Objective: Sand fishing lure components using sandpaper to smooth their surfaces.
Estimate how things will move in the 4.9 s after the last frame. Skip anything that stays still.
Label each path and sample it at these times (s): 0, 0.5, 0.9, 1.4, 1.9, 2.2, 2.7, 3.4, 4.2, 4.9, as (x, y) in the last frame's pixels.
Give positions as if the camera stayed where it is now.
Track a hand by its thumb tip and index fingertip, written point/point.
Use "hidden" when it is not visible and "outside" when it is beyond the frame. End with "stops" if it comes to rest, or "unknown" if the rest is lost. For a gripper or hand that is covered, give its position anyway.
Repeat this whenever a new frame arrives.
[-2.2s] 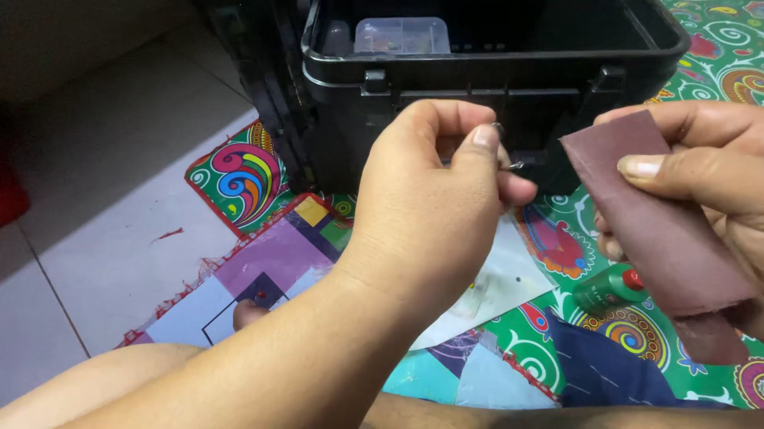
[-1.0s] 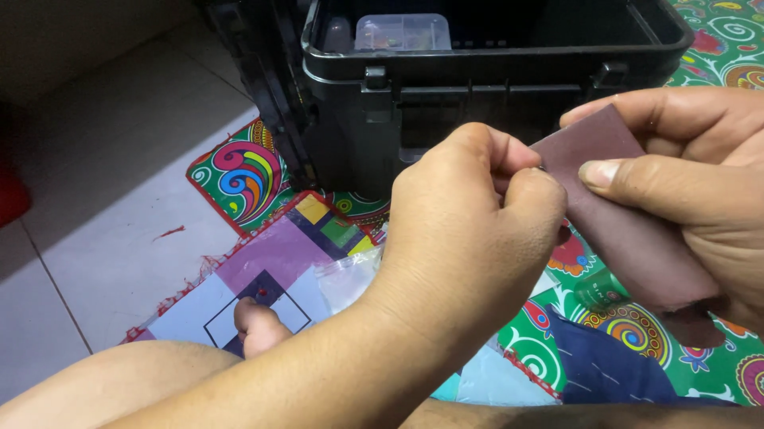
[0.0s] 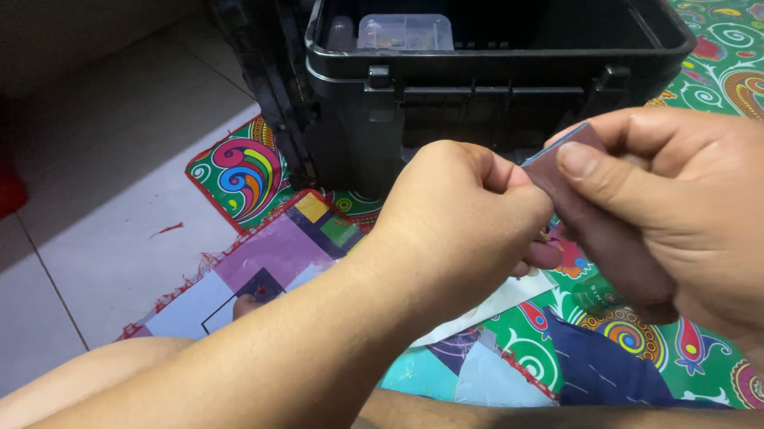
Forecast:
folded maroon sandpaper: (606, 229) (637, 233) (597, 231) (600, 217) (640, 194) (610, 208) (625, 198) (619, 210) (662, 216) (616, 223)
cream fishing lure with hooks: (524, 199) (522, 203) (540, 214) (543, 203) (546, 193) (556, 201) (573, 205) (564, 199) (559, 191) (557, 166)
left hand: (529, 211)/(535, 225) (509, 182)/(523, 198) (537, 184)/(542, 208) (540, 190)/(544, 215) (529, 177)/(549, 178) (544, 178)/(556, 202) (557, 183)/(580, 191) (550, 175)/(574, 188) (539, 163)/(568, 177) (553, 180)/(554, 156)
right hand: (580, 160)/(557, 161) (609, 166)/(593, 170) (568, 164)/(559, 169) (580, 148)/(562, 154) (637, 108)/(608, 123) (597, 121)/(562, 136) (627, 101)/(585, 113) (618, 127)/(572, 116) (676, 132)/(613, 118) (624, 140)/(574, 156)

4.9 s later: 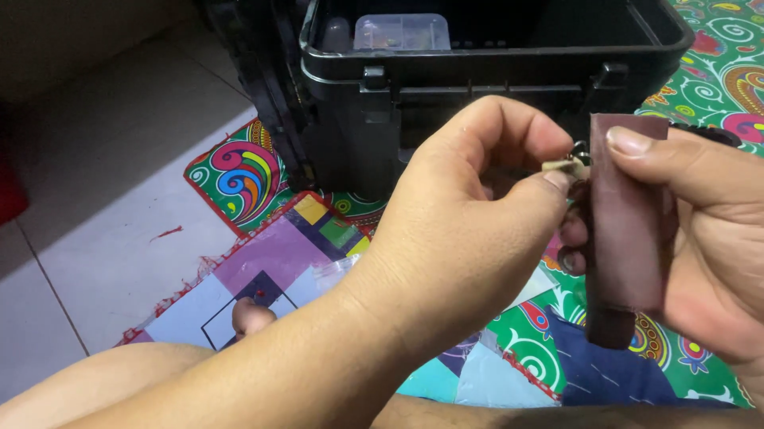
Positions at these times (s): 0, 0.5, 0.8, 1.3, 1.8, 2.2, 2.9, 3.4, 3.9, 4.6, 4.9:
folded maroon sandpaper: (625, 226) (625, 222) (612, 221) (602, 222) (610, 221) (599, 226) (591, 225) (601, 222) (550, 215) (553, 212) (557, 211)
cream fishing lure with hooks: (565, 170) (559, 170) (553, 181) (546, 190) (552, 191) (536, 197) (534, 195) (537, 193) (495, 194) (497, 189) (499, 188)
left hand: (562, 185)/(563, 161) (549, 181)/(537, 160) (534, 190)/(523, 165) (518, 192)/(531, 194) (536, 192)/(533, 189) (502, 194)/(515, 203) (507, 196)/(525, 206) (466, 88)/(484, 121) (369, 17)/(395, 61) outside/(360, 37) outside/(368, 34)
right hand: (632, 142)/(581, 159) (607, 158)/(602, 146) (592, 166)/(595, 149) (577, 176)/(586, 156) (584, 169)/(589, 158) (571, 172)/(574, 164) (562, 178)/(571, 162) (574, 171)/(585, 164) (525, 174)/(524, 169) (527, 166)/(524, 172) (529, 160)/(528, 172)

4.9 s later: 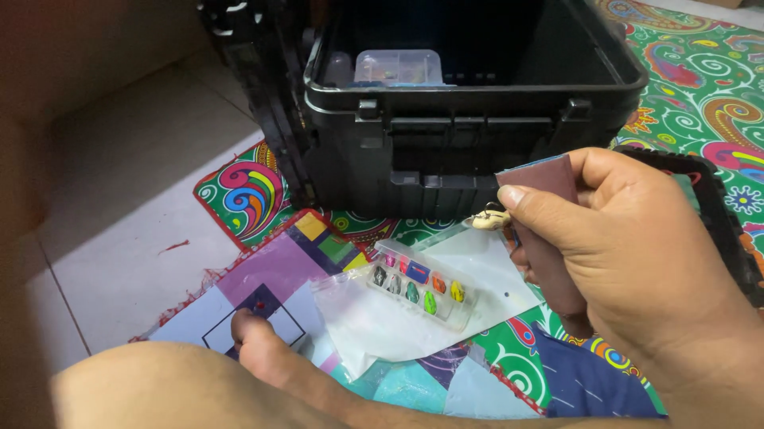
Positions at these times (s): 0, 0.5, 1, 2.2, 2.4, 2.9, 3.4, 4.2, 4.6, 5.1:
folded maroon sandpaper: (549, 244) (568, 243) (574, 239) (554, 275) (556, 274) (594, 250) (562, 267) (571, 268) (585, 258) (568, 267)
cream fishing lure with hooks: (491, 219) (511, 213) (510, 219) (515, 174) (514, 178) (511, 182) (512, 169) (517, 184) (510, 177) (519, 173)
left hand: (321, 0)/(358, 71) (484, 201)/(488, 210) (487, 217)/(488, 229) (491, 189)/(491, 192) (491, 192)/(487, 197) (486, 189)/(481, 196) (491, 181)/(483, 184) (501, 203)/(490, 202) (487, 192)/(478, 191) (498, 192)/(487, 195)
right hand: (520, 192)/(520, 204) (547, 192)/(542, 184) (551, 186)/(553, 175) (546, 207)/(517, 212) (549, 208)/(519, 210) (604, 191)/(581, 177) (552, 202)/(527, 201) (568, 201)/(540, 191) (579, 194)/(559, 186) (559, 198)/(528, 188)

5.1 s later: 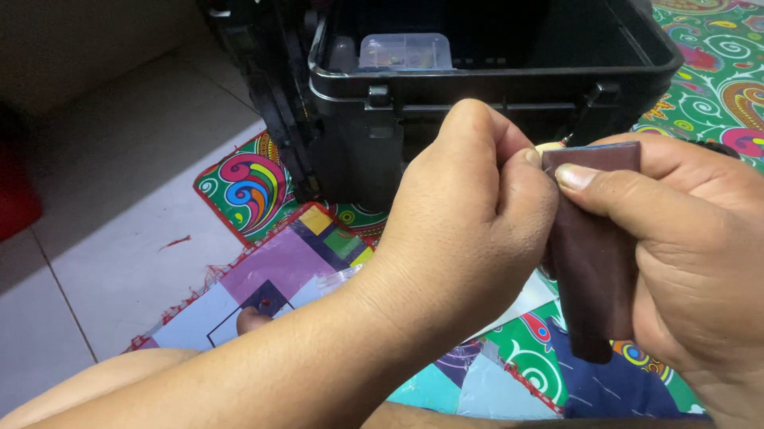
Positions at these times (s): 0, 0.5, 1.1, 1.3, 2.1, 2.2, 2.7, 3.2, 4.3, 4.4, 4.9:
folded maroon sandpaper: (593, 247) (597, 252) (601, 236) (599, 238) (595, 254) (593, 256) (594, 258) (658, 217) (618, 262) (614, 257) (626, 259)
cream fishing lure with hooks: (548, 149) (545, 162) (544, 161) (545, 160) (545, 155) (546, 152) (548, 156) (558, 202) (539, 201) (543, 190) (546, 186)
left hand: (527, 169)/(513, 173) (533, 179)/(516, 185) (518, 176)/(513, 175) (528, 175)/(519, 174) (542, 173)/(528, 175) (535, 170)/(521, 168) (540, 174)/(520, 172) (531, 208)/(521, 199) (511, 179)/(524, 181) (516, 182)/(516, 170) (514, 179)/(526, 179)
right hand: (585, 176)/(551, 167) (594, 180)/(564, 174) (590, 176)/(559, 168) (585, 175)/(560, 172) (588, 177)/(545, 181) (588, 175)/(539, 177) (593, 181)/(545, 166) (681, 133)/(638, 153) (580, 202)/(585, 170) (583, 198)/(592, 163) (614, 166)/(601, 153)

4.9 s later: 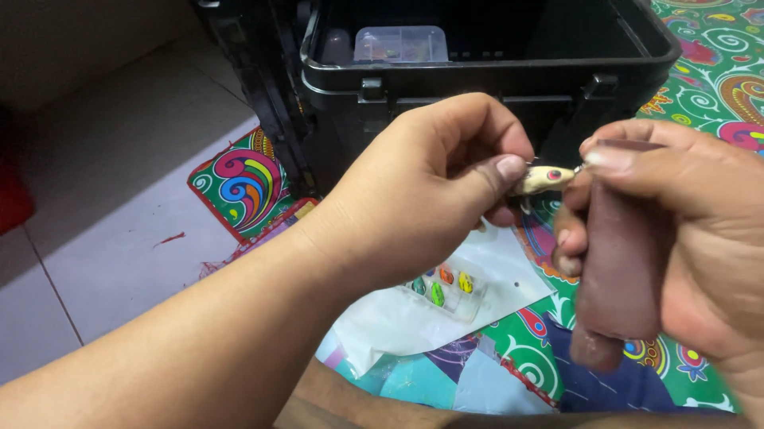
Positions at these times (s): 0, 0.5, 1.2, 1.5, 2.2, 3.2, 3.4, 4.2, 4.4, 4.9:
folded maroon sandpaper: (623, 253) (613, 239) (617, 240) (620, 228) (636, 223) (612, 252) (613, 261) (602, 270) (597, 266) (597, 274)
cream fishing lure with hooks: (543, 179) (543, 185) (520, 140) (544, 152) (550, 150) (535, 178) (533, 189) (516, 188) (520, 191) (513, 193)
left hand: (511, 172)/(523, 172) (518, 181)/(527, 180) (521, 142)/(518, 158) (538, 159)/(548, 166) (543, 164)/(561, 146) (517, 186)/(529, 181) (513, 199)/(533, 190) (495, 182)/(501, 173) (501, 187)/(507, 180) (492, 232)/(524, 207)
right hand: (612, 159)/(599, 145) (587, 181)/(587, 144) (604, 158)/(587, 140) (588, 169)/(596, 130) (599, 172)/(612, 124) (573, 204)/(553, 196) (565, 205)/(549, 198) (572, 211)/(554, 197) (560, 207)/(551, 197) (553, 211)/(546, 208)

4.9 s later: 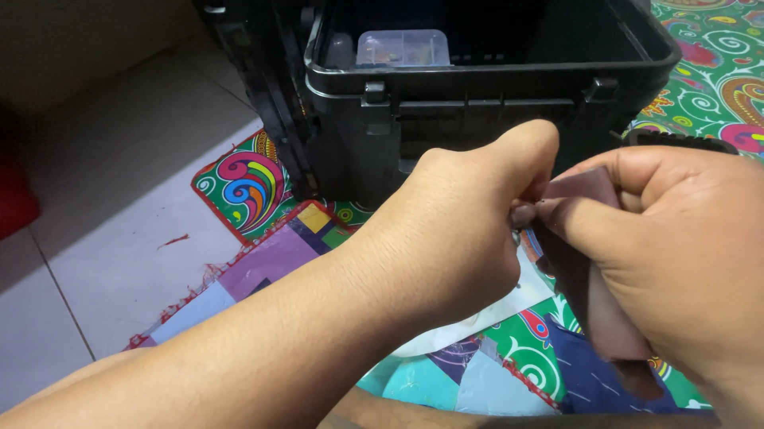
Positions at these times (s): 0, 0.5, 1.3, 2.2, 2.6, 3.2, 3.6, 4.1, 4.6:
folded maroon sandpaper: (599, 276) (623, 265) (603, 280) (619, 277) (616, 293) (634, 254) (605, 257) (615, 253) (618, 250)
cream fishing lure with hooks: (515, 195) (508, 198) hidden (495, 174) (517, 213) (509, 140) (528, 144) (533, 154) (513, 156)
left hand: (493, 234)/(526, 209) (484, 197)/(494, 181) (489, 236)/(524, 212) (492, 163)/(493, 157) (515, 215)/(527, 205) (493, 137)/(506, 115) (506, 140)/(527, 114) (503, 147)/(519, 136) (490, 140)/(498, 136)
right hand: (555, 213)/(547, 210) (591, 194)/(577, 189) (561, 214)/(543, 212) (576, 172)/(539, 186) (568, 182)/(531, 193) (665, 124)/(594, 144) (563, 180)/(546, 166) (563, 181)/(556, 164) (557, 215)/(538, 139)

